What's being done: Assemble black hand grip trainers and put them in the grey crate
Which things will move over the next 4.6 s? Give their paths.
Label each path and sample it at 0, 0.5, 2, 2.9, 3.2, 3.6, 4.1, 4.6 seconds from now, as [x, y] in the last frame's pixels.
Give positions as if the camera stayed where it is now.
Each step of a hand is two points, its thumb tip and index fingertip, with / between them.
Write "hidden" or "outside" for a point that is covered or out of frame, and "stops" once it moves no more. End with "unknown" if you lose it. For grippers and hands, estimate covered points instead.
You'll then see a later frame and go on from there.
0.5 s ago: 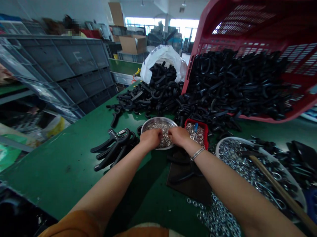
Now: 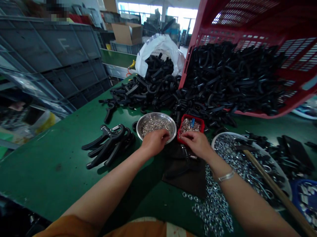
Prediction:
left hand: [169, 138]/[169, 137] [184, 153]/[181, 151] [191, 153]/[185, 162] [179, 154]/[177, 153] [178, 154]/[177, 155] [177, 152]/[180, 152] [185, 156]/[185, 155] [188, 160]/[188, 158]
right hand: [182, 137]/[180, 137] [203, 157]/[200, 153] [191, 161]/[188, 159] [189, 159]/[188, 159] [190, 161]/[189, 160] [189, 162]/[187, 160] [193, 174]/[186, 162] [195, 176]/[190, 167]

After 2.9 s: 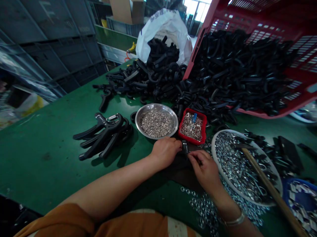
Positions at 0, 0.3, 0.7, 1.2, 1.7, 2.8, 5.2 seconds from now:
black hand grip trainer: [180, 159] [179, 160] [179, 160] [183, 162] [186, 163] [188, 162] [181, 158]
left hand: [180, 149]/[178, 148] [179, 150]/[178, 150] [178, 147]/[180, 147] [186, 152]/[186, 151] [189, 156]/[188, 154] [187, 177]/[192, 160] [180, 171]/[183, 147]
right hand: [191, 155]/[189, 155] [191, 158]/[190, 156] [190, 158]/[188, 156] [193, 170]/[187, 158] [195, 172]/[191, 163] [274, 200]/[273, 202] unknown

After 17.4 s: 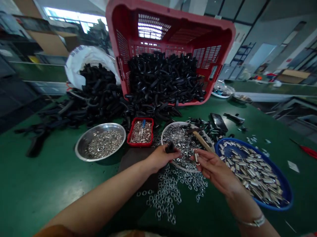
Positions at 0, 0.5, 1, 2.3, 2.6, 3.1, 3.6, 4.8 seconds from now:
black plastic grip handle: [170, 149] [145, 166] [136, 168] [142, 174] [140, 176] [138, 177] [136, 175] [136, 172]
silver coil spring: [197, 158] [167, 158] [151, 158] [146, 153] [144, 157] [145, 156] [144, 157] [145, 154]
left hand: [180, 153]/[179, 153] [158, 156]/[158, 159] [149, 155]/[149, 158] [151, 167]/[150, 165] [151, 168]/[150, 168] [148, 168]/[148, 169] [147, 167]/[148, 169] [141, 155]/[145, 162]
right hand: [198, 158]/[194, 150] [165, 160]/[164, 153] [157, 161]/[151, 159] [144, 156]/[145, 148] [142, 160]/[143, 153] [144, 160]/[143, 153] [142, 160]/[142, 154] [151, 153]/[150, 149]

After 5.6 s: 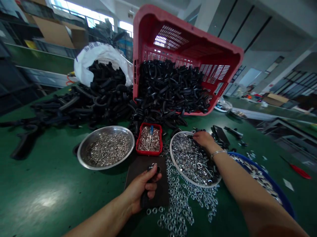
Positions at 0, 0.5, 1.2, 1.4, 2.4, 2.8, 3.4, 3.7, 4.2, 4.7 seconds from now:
wooden-handled hammer: [218, 166] [218, 166] [218, 166] [218, 166] [218, 166] [218, 166] [218, 166] [218, 166] [213, 159] [215, 157]
black plastic grip handle: [148, 186] [148, 185] [146, 187] [143, 180] [146, 170] [147, 169] [150, 174] [148, 171] stops
silver coil spring: [152, 166] [153, 165] [155, 166] [152, 159] [148, 155] [149, 157] [155, 162] [160, 170] stops
adjustment screw with black knob: [192, 137] [183, 147] [161, 171] [153, 174] [157, 167] [158, 167] [154, 179] [151, 176] stops
left hand: [157, 166]/[157, 173] [156, 167]/[156, 174] [154, 169]/[156, 176] [148, 176]/[153, 172] [155, 165]/[151, 166] [155, 164]/[151, 168] [160, 189]/[154, 175] [152, 185]/[149, 161] [148, 144]/[146, 140] [147, 135]/[147, 135]
right hand: [193, 133]/[193, 132] [184, 132]/[187, 129] [164, 175]/[162, 170] [158, 192]/[150, 181] [161, 162]/[160, 182] [157, 169]/[159, 170] [160, 169]/[158, 169] [158, 173]/[158, 169] [214, 166]/[216, 165] [215, 165]/[220, 164]

